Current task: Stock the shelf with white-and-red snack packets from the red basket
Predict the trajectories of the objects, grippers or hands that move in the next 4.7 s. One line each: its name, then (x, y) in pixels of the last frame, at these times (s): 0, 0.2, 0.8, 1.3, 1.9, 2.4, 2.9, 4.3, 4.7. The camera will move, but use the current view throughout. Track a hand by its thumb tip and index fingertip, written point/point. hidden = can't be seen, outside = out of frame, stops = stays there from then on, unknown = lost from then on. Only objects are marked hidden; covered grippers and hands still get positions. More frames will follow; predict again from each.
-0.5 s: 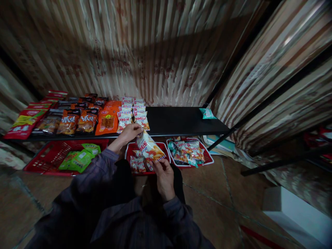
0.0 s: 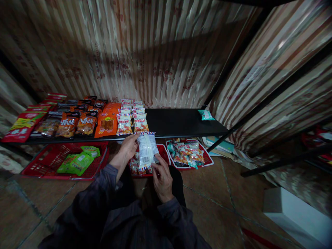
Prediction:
white-and-red snack packet: (147, 150) (146, 151) (144, 162) (147, 157) (147, 158) (142, 149) (143, 149) (153, 150) (154, 149)
left hand: (142, 134)/(140, 135) (141, 135)/(139, 136) (148, 146)/(147, 148) (147, 151)/(149, 151) (146, 153)/(148, 153) (140, 145)/(141, 145) (141, 145)/(141, 146) (141, 148)/(140, 148) (150, 158)/(149, 157)
right hand: (154, 168)/(151, 166) (152, 171)/(150, 167) (157, 147)/(156, 151) (160, 142)/(161, 147) (158, 139)/(158, 144) (152, 153)/(150, 150) (152, 154)/(150, 152) (158, 155)/(157, 153) (159, 155)/(156, 152)

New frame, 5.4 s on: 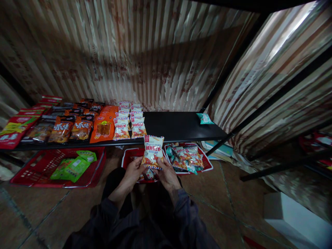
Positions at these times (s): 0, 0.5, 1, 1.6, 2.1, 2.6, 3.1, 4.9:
white-and-red snack packet: (153, 151) (155, 147) (158, 139) (159, 120) (156, 114) (153, 112) (151, 111) (148, 110)
left hand: (150, 165)/(148, 158) (152, 153)/(149, 151) (155, 144)/(154, 143) (154, 128)/(152, 124) (154, 122)/(152, 117) (154, 118)/(150, 115) (153, 115)/(151, 112) (157, 118)/(158, 118)
right hand: (158, 159)/(157, 156) (160, 154)/(158, 150) (163, 147)/(163, 144) (162, 126)/(162, 125) (158, 119)/(159, 118) (155, 118)/(155, 115) (154, 116)/(156, 114) (156, 119)/(154, 116)

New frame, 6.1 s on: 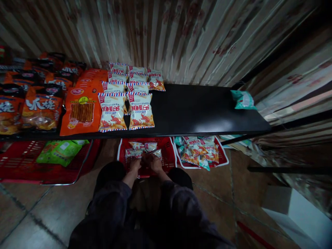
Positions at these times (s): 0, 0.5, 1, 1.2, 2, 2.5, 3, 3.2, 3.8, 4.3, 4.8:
white-and-red snack packet: hidden hidden (150, 156) (151, 162) (155, 179) (153, 179) (154, 176) (152, 175) (149, 186) (145, 194) (135, 202)
right hand: (147, 159)/(148, 157) (148, 158)/(147, 159) (159, 153)/(159, 155) (162, 158)/(164, 160) (178, 174)/(175, 174) (179, 175)/(177, 174) (178, 181)/(178, 185) (172, 190)/(172, 190) (166, 225)/(164, 216) (176, 214)/(176, 208) (168, 224)/(170, 213)

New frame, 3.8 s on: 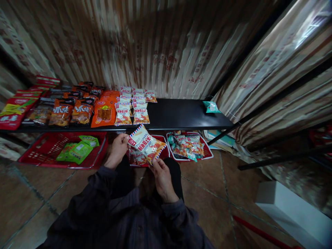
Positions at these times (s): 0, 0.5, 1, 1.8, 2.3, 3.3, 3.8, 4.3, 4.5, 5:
white-and-red snack packet: (147, 145) (145, 148) (140, 151) (145, 150) (146, 147) (149, 148) (145, 150) (146, 153) (144, 154) (147, 153)
left hand: (130, 137)/(130, 139) (130, 137)/(129, 139) (137, 133)/(136, 134) (141, 132)/(140, 133) (138, 132)/(135, 132) (135, 136)/(134, 134) (132, 143)/(134, 140) unknown
right hand: (155, 159)/(156, 161) (160, 154)/(162, 157) (156, 156)/(158, 158) (160, 157)/(161, 161) (161, 156)/(163, 157) (154, 168)/(149, 165) (155, 170)/(153, 161) (160, 159)/(159, 159) stops

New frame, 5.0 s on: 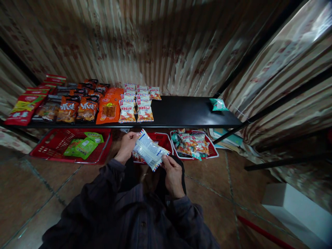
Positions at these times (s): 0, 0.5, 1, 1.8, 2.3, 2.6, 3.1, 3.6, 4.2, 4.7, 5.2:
white-and-red snack packet: (150, 150) (149, 149) (149, 149) (150, 148) (151, 150) (147, 154) (146, 154) (156, 146) (153, 146) (157, 142) (156, 144)
left hand: (141, 134)/(139, 137) (140, 134)/(139, 136) (140, 135)/(139, 135) (139, 134)/(138, 134) (138, 136)/(138, 136) (140, 138)/(138, 140) (139, 140)/(138, 141) (141, 137)/(141, 139) (147, 132)/(144, 131) (155, 140)/(153, 140) (156, 146)/(151, 139)
right hand: (163, 156)/(160, 156) (161, 154)/(160, 156) (163, 155)/(162, 156) (163, 156)/(162, 157) (165, 154)/(164, 155) (165, 157)/(167, 150) (161, 166)/(155, 154) (164, 160)/(161, 156) (161, 154)/(159, 156) (162, 151)/(161, 152) (169, 148)/(167, 145)

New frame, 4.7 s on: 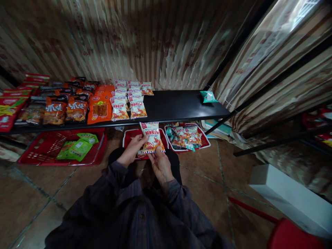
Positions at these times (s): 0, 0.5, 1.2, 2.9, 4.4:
white-and-red snack packet: (151, 138) (151, 139) (155, 137) (161, 98) (152, 88)
left hand: (149, 136)/(148, 136) (151, 141)/(146, 135) (152, 138)/(150, 138) (156, 104)/(154, 103) (155, 97)/(150, 95)
right hand: (157, 146)/(156, 147) (164, 142)/(162, 140) (159, 132)/(159, 130) (165, 103)/(164, 102) (155, 94)/(157, 94)

